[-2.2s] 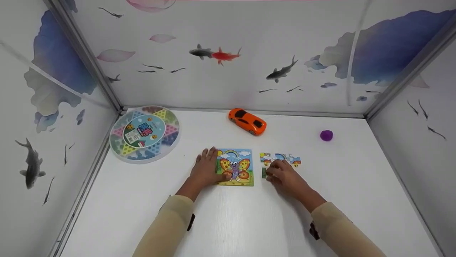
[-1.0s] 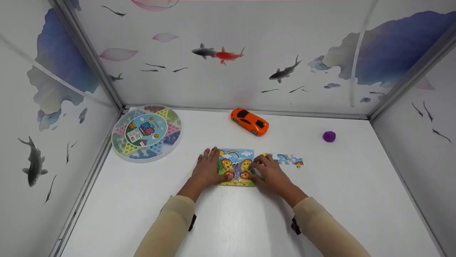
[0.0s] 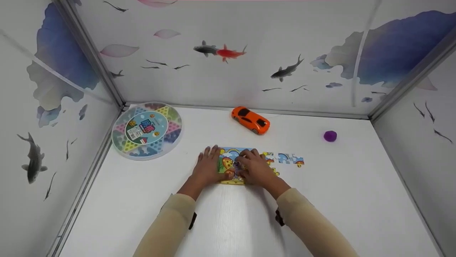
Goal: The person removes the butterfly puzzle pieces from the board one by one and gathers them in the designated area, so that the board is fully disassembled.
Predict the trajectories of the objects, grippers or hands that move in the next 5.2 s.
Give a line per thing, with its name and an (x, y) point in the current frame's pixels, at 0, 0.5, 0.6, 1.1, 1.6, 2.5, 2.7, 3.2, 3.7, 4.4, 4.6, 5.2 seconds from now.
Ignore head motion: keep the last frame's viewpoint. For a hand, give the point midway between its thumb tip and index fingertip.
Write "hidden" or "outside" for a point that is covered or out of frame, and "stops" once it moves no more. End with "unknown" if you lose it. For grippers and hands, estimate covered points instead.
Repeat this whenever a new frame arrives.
purple butterfly-face puzzle piece: (236, 164) (235, 164) (235, 165) (235, 164) hidden hidden hidden hidden (237, 164) (264, 167) (274, 169) (286, 173)
right hand: (239, 167) (237, 167) (236, 167) (235, 167) (234, 166) (234, 166) (234, 167) (233, 168) (242, 171) (266, 174) (274, 177) (287, 179)

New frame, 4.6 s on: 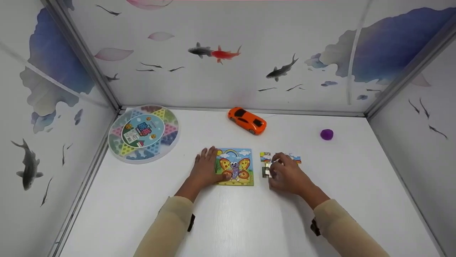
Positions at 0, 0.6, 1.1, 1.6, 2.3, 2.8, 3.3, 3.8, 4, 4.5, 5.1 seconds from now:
purple butterfly-face puzzle piece: (271, 169) (284, 172) stops
right hand: (272, 177) (284, 179) (283, 180) (282, 180) (281, 178) (257, 170) (247, 168) stops

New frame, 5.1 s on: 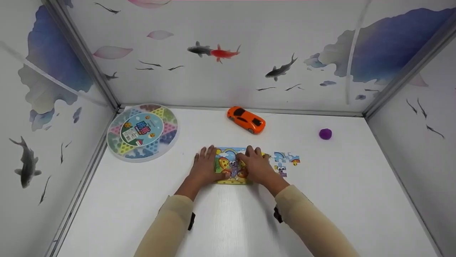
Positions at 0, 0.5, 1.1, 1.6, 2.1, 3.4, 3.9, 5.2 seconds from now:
yellow right-wing puzzle piece: (242, 164) (242, 164) (249, 163) (262, 164) (279, 167) (294, 171) stops
right hand: (243, 166) (244, 166) (250, 164) (266, 165) (282, 169) (298, 175) (298, 175) (235, 175)

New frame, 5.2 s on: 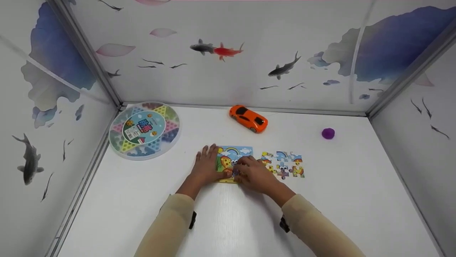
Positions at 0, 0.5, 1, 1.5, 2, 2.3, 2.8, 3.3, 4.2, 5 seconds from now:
green and orange corner puzzle piece: hidden hidden (225, 174) (222, 174) (221, 173) (221, 173) (221, 173) (221, 172) (235, 169) (262, 181)
right hand: (237, 174) (237, 175) (234, 175) (225, 174) (222, 176) (222, 175) (221, 176) (221, 177) (240, 174) (265, 187)

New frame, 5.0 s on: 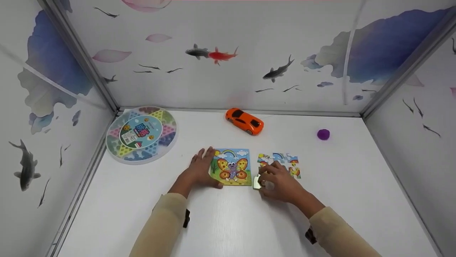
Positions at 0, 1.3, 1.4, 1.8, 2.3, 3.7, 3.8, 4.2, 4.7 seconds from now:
right hand: (261, 188) (265, 191) (263, 189) (246, 180) (232, 177) (229, 177) stops

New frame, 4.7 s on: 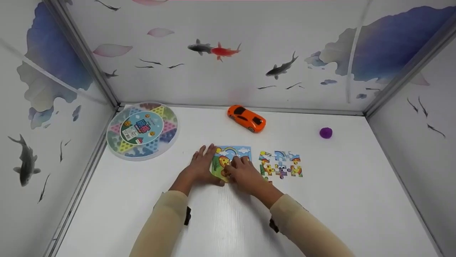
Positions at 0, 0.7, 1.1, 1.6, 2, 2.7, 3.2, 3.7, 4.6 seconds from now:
butterfly-tail puzzle piece: (230, 175) (236, 173) (248, 172) (261, 174) (275, 179) (280, 185) (280, 186) (279, 185) hidden
right hand: (230, 174) (238, 172) (250, 174) (265, 177) (277, 182) (281, 191) (283, 191) (281, 191) (259, 179)

